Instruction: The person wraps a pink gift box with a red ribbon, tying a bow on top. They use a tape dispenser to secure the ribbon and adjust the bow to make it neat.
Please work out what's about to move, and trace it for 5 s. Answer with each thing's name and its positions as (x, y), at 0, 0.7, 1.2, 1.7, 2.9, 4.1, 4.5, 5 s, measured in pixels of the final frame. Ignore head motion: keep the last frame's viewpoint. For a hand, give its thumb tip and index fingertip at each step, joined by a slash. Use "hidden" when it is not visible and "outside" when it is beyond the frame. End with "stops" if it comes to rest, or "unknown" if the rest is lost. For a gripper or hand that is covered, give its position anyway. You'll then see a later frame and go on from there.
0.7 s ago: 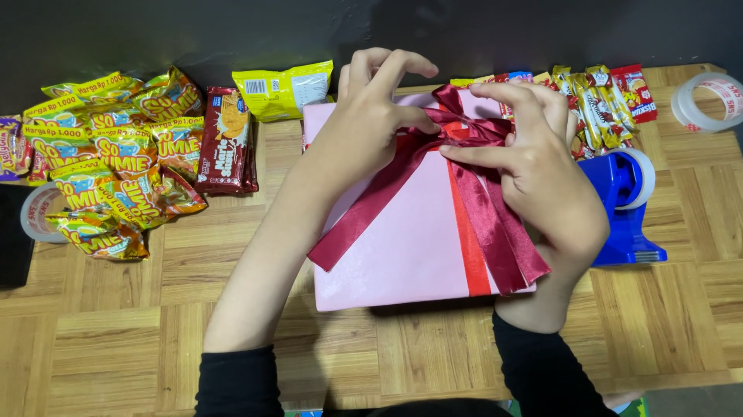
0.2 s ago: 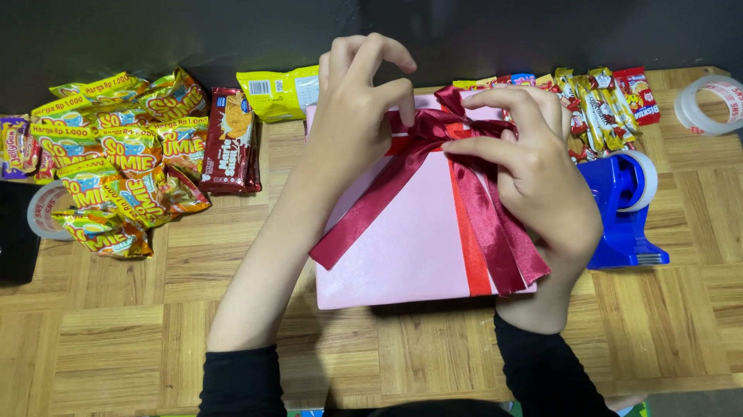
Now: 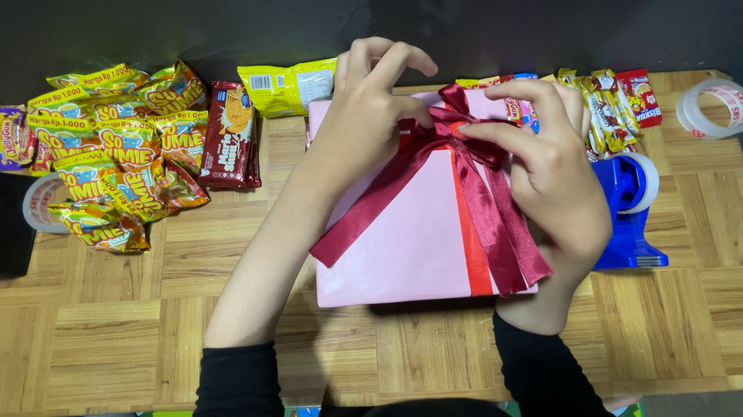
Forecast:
pink gift box: (420, 200) (420, 200) (429, 211) (415, 205) (410, 193) (399, 176) stops
dark red ribbon bow: (455, 131) (462, 141) (470, 157) (478, 164) (494, 209) (466, 221) (457, 216) (458, 221)
left hand: (420, 119)/(424, 124) (427, 132)/(424, 138) (436, 286)/(442, 269) (341, 224)/(354, 203) (494, 280)/(479, 241) (451, 243)/(431, 194) (452, 246)/(433, 192) (464, 268)/(452, 216)
right hand: (500, 147)/(462, 134) (537, 180)/(533, 149) (540, 235)/(529, 216) (514, 262)/(498, 246) (555, 172)/(536, 152) (538, 224)/(488, 230) (515, 215)/(457, 217) (511, 220)/(469, 211)

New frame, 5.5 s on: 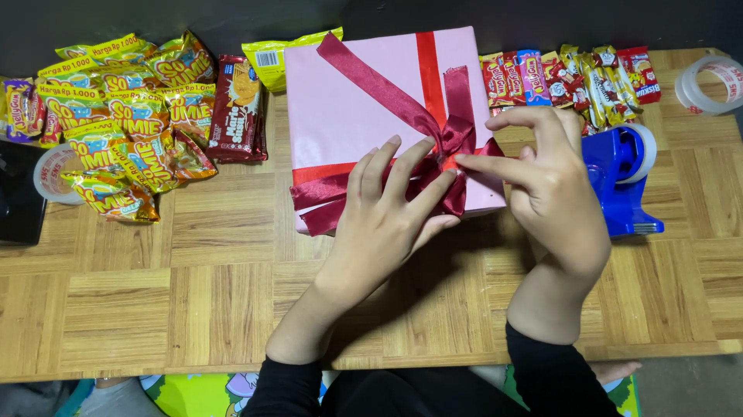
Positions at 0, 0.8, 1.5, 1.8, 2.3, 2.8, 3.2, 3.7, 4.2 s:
pink gift box: (390, 127) (393, 131) (290, 202) (201, 222) (156, 223) (127, 230) stops
dark red ribbon bow: (448, 162) (450, 159) (350, 231) (247, 256) (185, 277) (162, 279) stops
left hand: (458, 212)/(446, 165) (311, 173)/(309, 144) (198, 274)/(185, 247) (148, 283)/(121, 258) (254, 261)/(219, 223) (287, 245)/(265, 211) (387, 159)/(378, 133) (390, 165)/(380, 140) (393, 165)/(377, 138)
right hand: (515, 171)/(458, 162) (503, 128)/(488, 112) (401, 204)/(380, 199) (308, 245)/(293, 227) (239, 221)/(225, 201) (271, 198)/(255, 167) (407, 159)/(416, 127) (404, 160)/(410, 131) (402, 163)/(409, 136)

